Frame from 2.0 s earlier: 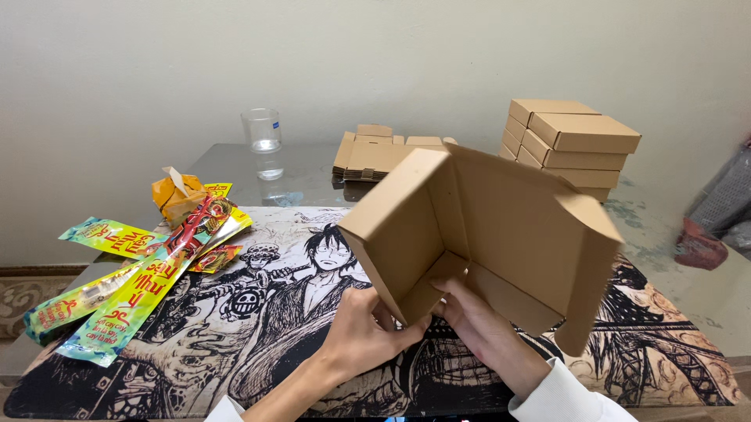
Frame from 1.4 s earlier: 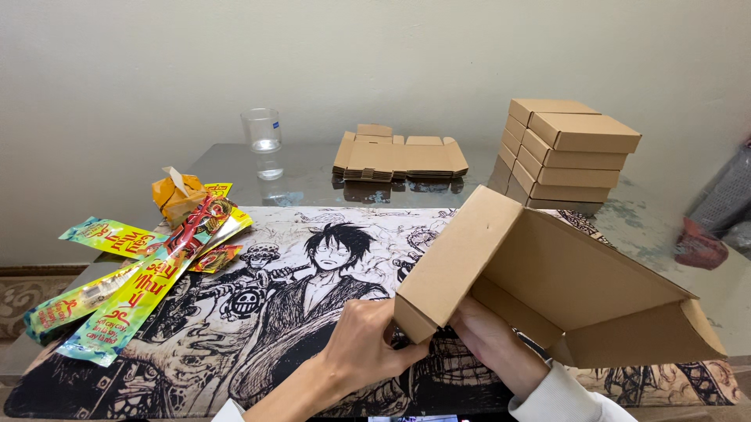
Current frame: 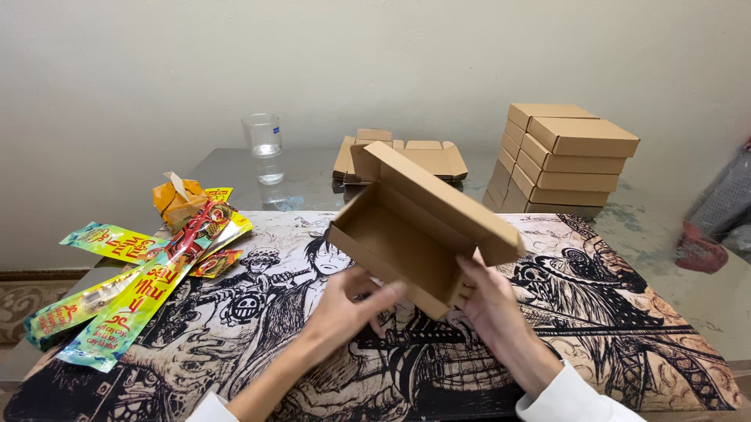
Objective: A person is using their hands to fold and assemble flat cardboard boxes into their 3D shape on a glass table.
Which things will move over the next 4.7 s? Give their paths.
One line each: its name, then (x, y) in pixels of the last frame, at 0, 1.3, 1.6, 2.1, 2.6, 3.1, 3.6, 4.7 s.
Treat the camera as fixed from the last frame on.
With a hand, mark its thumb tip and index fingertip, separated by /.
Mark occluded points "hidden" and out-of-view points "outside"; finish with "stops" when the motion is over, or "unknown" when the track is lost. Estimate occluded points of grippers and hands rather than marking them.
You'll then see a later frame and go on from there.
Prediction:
brown cardboard mailer box: (420, 232) (424, 223) (414, 225) (410, 234) (405, 249) (403, 260) (402, 264) (406, 269)
left hand: (398, 292)/(397, 287) (353, 254)/(375, 250) (338, 259)/(345, 234) (368, 275)/(324, 246) (365, 267)/(345, 255) (366, 267)/(331, 229) (369, 267)/(342, 221) (376, 272)/(326, 223)
right hand: (462, 268)/(461, 256) (493, 254)/(479, 234) (502, 276)/(470, 240) (464, 285)/(469, 241) (460, 284)/(470, 268) (455, 283)/(465, 249) (452, 284)/(463, 230) (458, 278)/(478, 237)

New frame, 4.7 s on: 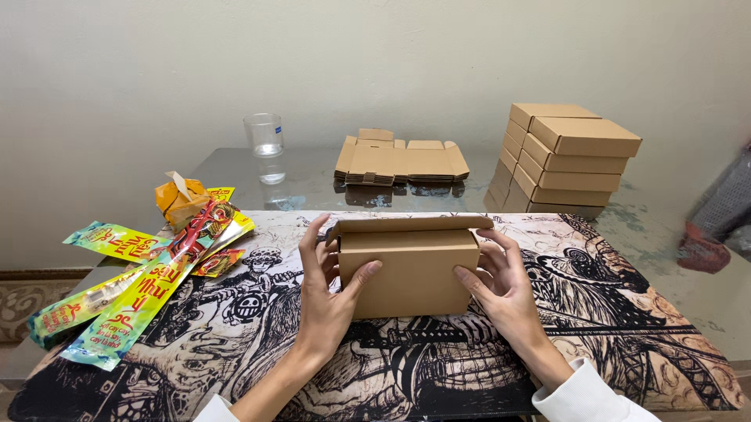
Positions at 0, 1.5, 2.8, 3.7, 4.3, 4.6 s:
left hand: (378, 271)/(328, 222) (371, 268)/(331, 224) (340, 251)/(352, 234) (340, 253)/(342, 232) stops

